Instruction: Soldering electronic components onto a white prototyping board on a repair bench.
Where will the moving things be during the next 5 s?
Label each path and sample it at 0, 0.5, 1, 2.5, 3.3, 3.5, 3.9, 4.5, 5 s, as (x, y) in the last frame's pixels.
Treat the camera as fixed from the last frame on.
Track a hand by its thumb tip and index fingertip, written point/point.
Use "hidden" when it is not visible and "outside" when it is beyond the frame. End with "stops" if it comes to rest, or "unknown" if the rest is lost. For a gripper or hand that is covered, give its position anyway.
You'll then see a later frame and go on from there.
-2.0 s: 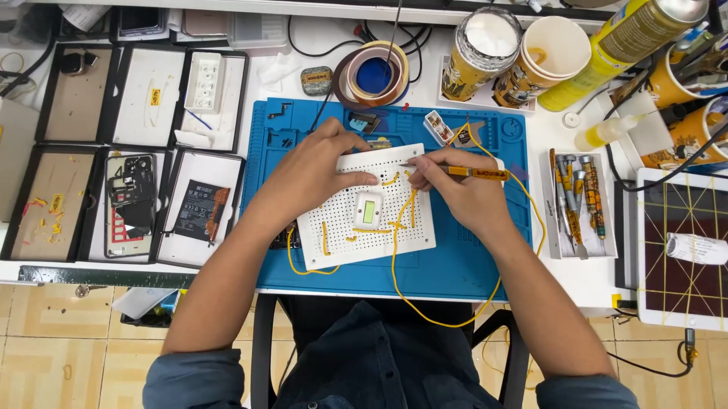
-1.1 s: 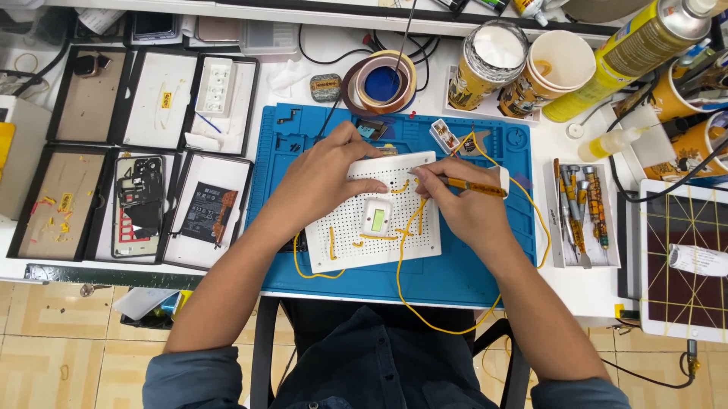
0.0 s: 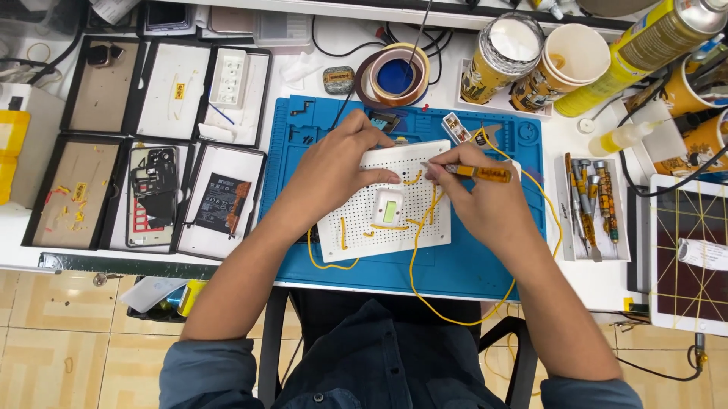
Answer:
yellow-handled precision knife: (469, 172) (474, 170) (477, 175) (443, 191) (465, 178) (466, 173) (473, 170) (473, 152) (470, 137)
left hand: (394, 180)/(389, 148) (393, 178)/(388, 145) (393, 179)/(388, 147) (380, 148)/(381, 143) (380, 147)/(381, 138) (383, 146)/(382, 138) (383, 147)/(384, 138) (381, 145)/(382, 137) (383, 139)/(382, 132)
right hand: (433, 170)/(432, 163) (442, 168)/(432, 168) (440, 172)/(429, 168) (418, 183)/(408, 172) (443, 174)/(419, 163) (440, 171)/(419, 170) (441, 168)/(425, 162) (446, 159)/(433, 152) (443, 141)/(431, 143)

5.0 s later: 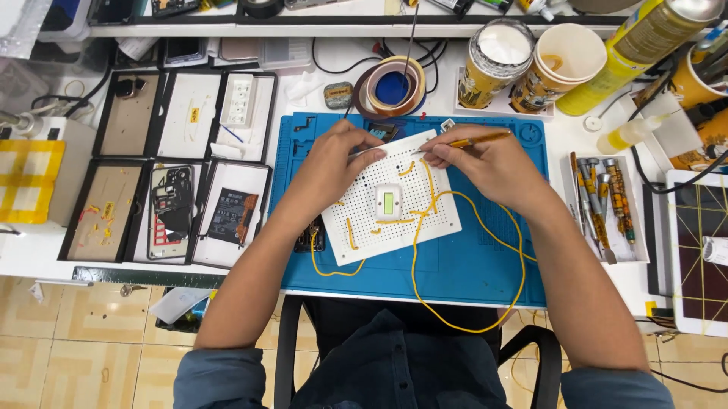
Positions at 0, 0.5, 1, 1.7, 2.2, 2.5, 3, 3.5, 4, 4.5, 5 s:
yellow-handled precision knife: (463, 142) (483, 126) (461, 136) (473, 119) (459, 128) (458, 136) (461, 143) (458, 144) (462, 143) (456, 150) (449, 154)
left hand: (379, 149)/(379, 142) (378, 153)/(378, 146) (404, 173)/(401, 151) (43, 310)/(109, 326) (333, 167)/(330, 141) (382, 186)/(375, 162) (383, 185)/(376, 150) stops
right hand: (436, 147)/(426, 150) (453, 125)/(438, 133) (434, 136)/(421, 142) (440, 122)/(435, 119) (430, 133)/(421, 127) (430, 144)/(422, 144) (429, 146)/(420, 144) (429, 149)/(419, 147) (429, 147)/(418, 149) (423, 150)/(415, 149) (416, 152)/(414, 150)

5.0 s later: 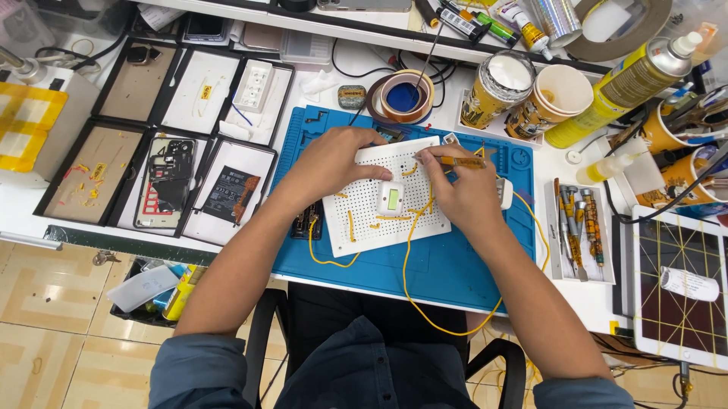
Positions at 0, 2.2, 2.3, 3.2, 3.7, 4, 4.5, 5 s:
white perforated prototyping board with display and yellow wires: (387, 195) (373, 199) (347, 186) (384, 192) stops
yellow-handled precision knife: (453, 160) (453, 137) (420, 128) (455, 142) (445, 150) (451, 145) (447, 162) (447, 153)
left hand: (390, 179)/(386, 146) (377, 171)/(376, 141) (356, 170)/(351, 141) (387, 175)/(384, 143) (387, 178)/(384, 146) (385, 176)/(381, 143) (389, 183)/(386, 151) (387, 181)/(383, 152)
right hand: (423, 154)/(421, 153) (423, 136)/(427, 148) (402, 141)/(399, 152) (432, 146)/(418, 151) (422, 152)/(413, 157) (430, 147)/(422, 137) (433, 161)/(419, 163) (427, 155)/(417, 160)

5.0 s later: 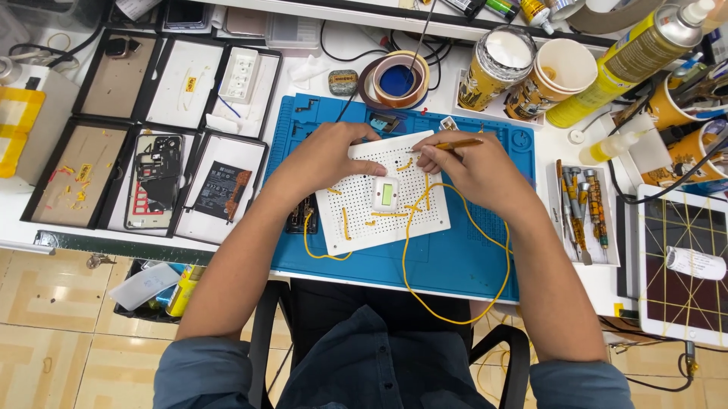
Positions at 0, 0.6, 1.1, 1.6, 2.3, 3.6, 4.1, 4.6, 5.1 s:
yellow-handled precision knife: (448, 145) (461, 143) (459, 149) (486, 124) (477, 129) (457, 147) (456, 148) (452, 150) (452, 154)
left hand: (386, 177)/(381, 146) (379, 177)/(373, 151) (398, 162)/(400, 130) (403, 157)/(392, 144) (396, 135)/(395, 140) (383, 169)/(378, 144) stops
right hand: (427, 148)/(417, 153) (436, 142)/(425, 146) (436, 149)/(419, 145) (461, 121)/(446, 122) (452, 129)/(440, 131) (428, 148)/(418, 148) (428, 148)/(418, 148) (424, 151)/(416, 149) (422, 154)/(413, 148)

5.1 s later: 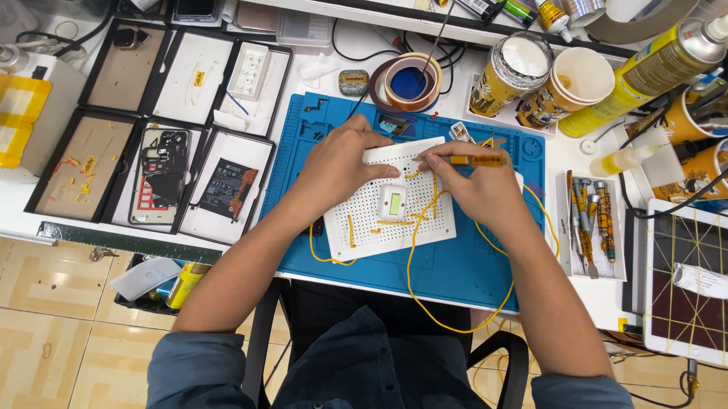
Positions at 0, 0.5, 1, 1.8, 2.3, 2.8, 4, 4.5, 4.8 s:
yellow-handled precision knife: (462, 160) (461, 156) (454, 164) (464, 156) (462, 170) (465, 158) (496, 129) stops
left hand: (393, 173)/(387, 145) (394, 172)/(390, 143) (393, 174)/(389, 145) (394, 173)/(390, 144) (393, 173)/(389, 145) (394, 172)/(392, 144) (396, 173)/(391, 144) (418, 164)/(405, 147) (419, 159)/(408, 147)
right hand: (431, 159)/(422, 153) (429, 160)/(421, 162) (427, 165)/(418, 163) (434, 156)/(429, 160) (432, 172)/(417, 164) (437, 165)/(424, 158) (472, 128)/(459, 134) (473, 124)/(451, 125) (479, 120)/(457, 121)

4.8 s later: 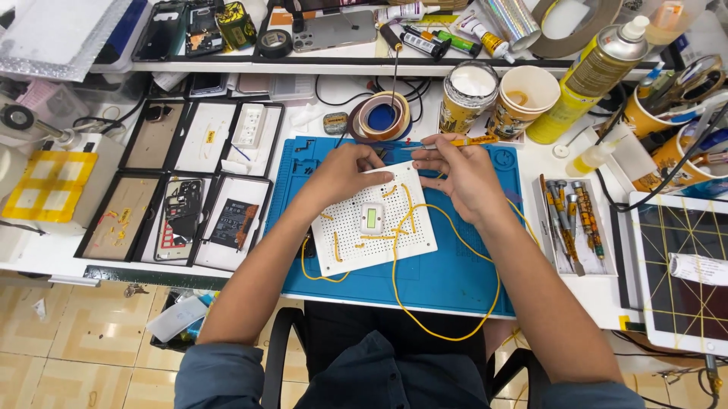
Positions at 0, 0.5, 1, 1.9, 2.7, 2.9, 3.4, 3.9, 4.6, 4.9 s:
yellow-handled precision knife: (455, 142) (447, 146) (417, 169) (421, 170) (420, 175) (414, 190) (424, 167) (423, 169) (416, 188) (417, 193)
left hand: (392, 179)/(385, 170) (377, 158)/(377, 163) (171, 191)/(218, 147) (361, 201)/(359, 174) stops
right hand: (438, 139)/(421, 142) (430, 143)/(415, 147) (396, 174)/(391, 187) (398, 171)/(393, 179) (397, 173)/(392, 175) (396, 185)/(386, 182) (399, 172)/(396, 177) (397, 170)/(395, 176) (395, 185)/(387, 182) (404, 189)/(388, 188)

